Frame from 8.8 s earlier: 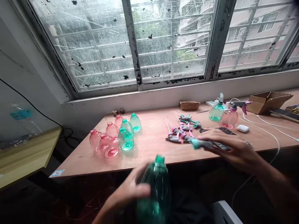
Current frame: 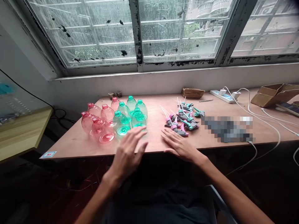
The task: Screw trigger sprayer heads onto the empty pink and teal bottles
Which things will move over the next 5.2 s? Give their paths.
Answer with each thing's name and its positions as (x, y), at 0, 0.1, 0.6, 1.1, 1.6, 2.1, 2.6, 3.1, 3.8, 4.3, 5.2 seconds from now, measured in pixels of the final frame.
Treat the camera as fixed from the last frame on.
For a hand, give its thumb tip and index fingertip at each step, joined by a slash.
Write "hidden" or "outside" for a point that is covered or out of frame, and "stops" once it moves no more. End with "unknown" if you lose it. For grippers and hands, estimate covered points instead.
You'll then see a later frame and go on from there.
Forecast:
teal plastic bottle: (138, 120) (138, 120) (138, 120) (138, 120) (149, 131) (147, 130) (147, 132) (152, 134) (153, 135) stops
teal and gray trigger sprayer head: hidden hidden hidden hidden (190, 120) (201, 118) (192, 127) (189, 124) (182, 131) stops
left hand: (148, 146)/(149, 134) (150, 149)/(151, 137) (150, 152)/(150, 138) (148, 122)/(134, 108) (154, 139)/(144, 125) (148, 137)/(141, 121) (146, 139)/(142, 125) (150, 142)/(147, 125) (152, 147)/(144, 123) (154, 145)/(145, 122) (149, 140)/(143, 124)
right hand: (164, 150)/(160, 135) (164, 154)/(159, 136) (164, 154)/(159, 137) (166, 148)/(164, 131) (194, 130)/(188, 120) (199, 121)/(197, 118) (194, 121)/(194, 123) (186, 124)/(184, 125) (170, 136)/(170, 130) (170, 138)/(171, 134) (171, 137)/(172, 135)

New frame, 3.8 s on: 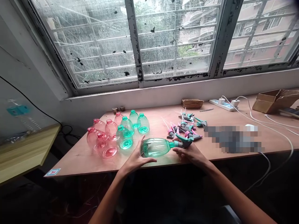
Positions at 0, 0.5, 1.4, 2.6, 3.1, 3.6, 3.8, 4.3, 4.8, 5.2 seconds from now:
teal and gray trigger sprayer head: (185, 142) (184, 142) (185, 142) (185, 143) (186, 142) (185, 143) (186, 142) (186, 142) (186, 142) (179, 137)
left hand: (156, 160)/(147, 135) (158, 158)/(148, 135) (153, 153)/(146, 136) (152, 153)/(148, 137) (152, 152)/(147, 135) (151, 149)/(148, 137) (155, 159)/(149, 137) (156, 162)/(147, 136) (154, 158)/(150, 139) (154, 157)/(147, 136)
right hand: (173, 148)/(173, 142) (173, 150)/(174, 146) (174, 149)/(175, 146) (174, 150)/(174, 147) (174, 151)/(174, 148) (174, 150)/(174, 148) (174, 149)/(175, 147) (174, 148)/(175, 145) (175, 149)/(175, 144) (171, 139)/(173, 141)

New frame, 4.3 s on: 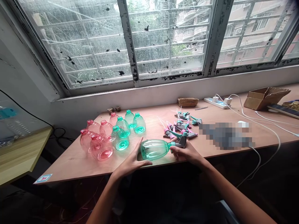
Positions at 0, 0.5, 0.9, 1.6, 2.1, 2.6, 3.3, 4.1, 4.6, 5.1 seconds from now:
teal and gray trigger sprayer head: (181, 141) (182, 141) (175, 136) (178, 137) stops
left hand: (152, 162)/(143, 136) (150, 159)/(146, 139) (150, 157)/(143, 137) (151, 162)/(144, 138) (148, 154)/(145, 139) (150, 161)/(142, 136) (145, 150)/(142, 137) (151, 161)/(144, 137) (150, 159)/(144, 137) (146, 152)/(142, 137)
right hand: (170, 148)/(171, 144) (171, 148)/(171, 143) (167, 138)/(169, 141) (169, 139)/(172, 141) stops

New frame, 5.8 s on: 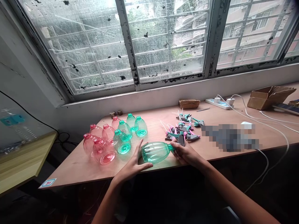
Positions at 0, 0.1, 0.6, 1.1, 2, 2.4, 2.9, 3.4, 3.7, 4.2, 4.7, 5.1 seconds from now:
left hand: (152, 164)/(144, 138) (154, 167)/(144, 138) (150, 159)/(145, 139) (150, 159)/(145, 140) (153, 167)/(144, 140) (154, 165)/(145, 140) (151, 159)/(144, 140) (152, 161)/(144, 138) (155, 169)/(144, 140) (155, 167)/(144, 139) (155, 166)/(144, 140) (149, 156)/(144, 140)

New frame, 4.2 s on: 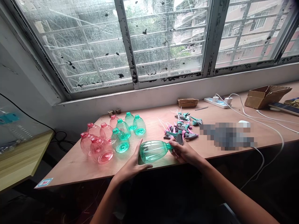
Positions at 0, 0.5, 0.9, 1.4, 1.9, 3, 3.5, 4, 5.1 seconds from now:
teal plastic bottle: (154, 151) (154, 151) (154, 151) (154, 151) (155, 151) (155, 149) (155, 147) (155, 152) (155, 172)
teal and gray trigger sprayer head: (178, 138) (179, 138) (179, 138) (179, 138) (179, 138) (179, 138) (180, 138) (188, 145) (199, 191)
left hand: (153, 166)/(142, 138) (153, 165)/(142, 138) (148, 155)/(143, 139) (146, 153)/(142, 139) (153, 164)/(144, 139) (146, 154)/(144, 139) (148, 154)/(144, 137) (136, 159)/(143, 140) (136, 156)/(149, 154)
right hand: (170, 141)/(171, 144) (170, 141)/(172, 144) (170, 141)/(172, 144) (170, 141)/(173, 144) (170, 140)/(174, 145) (170, 140)/(171, 144) (171, 140)/(172, 144) (174, 151)/(174, 149) (173, 165)/(176, 168)

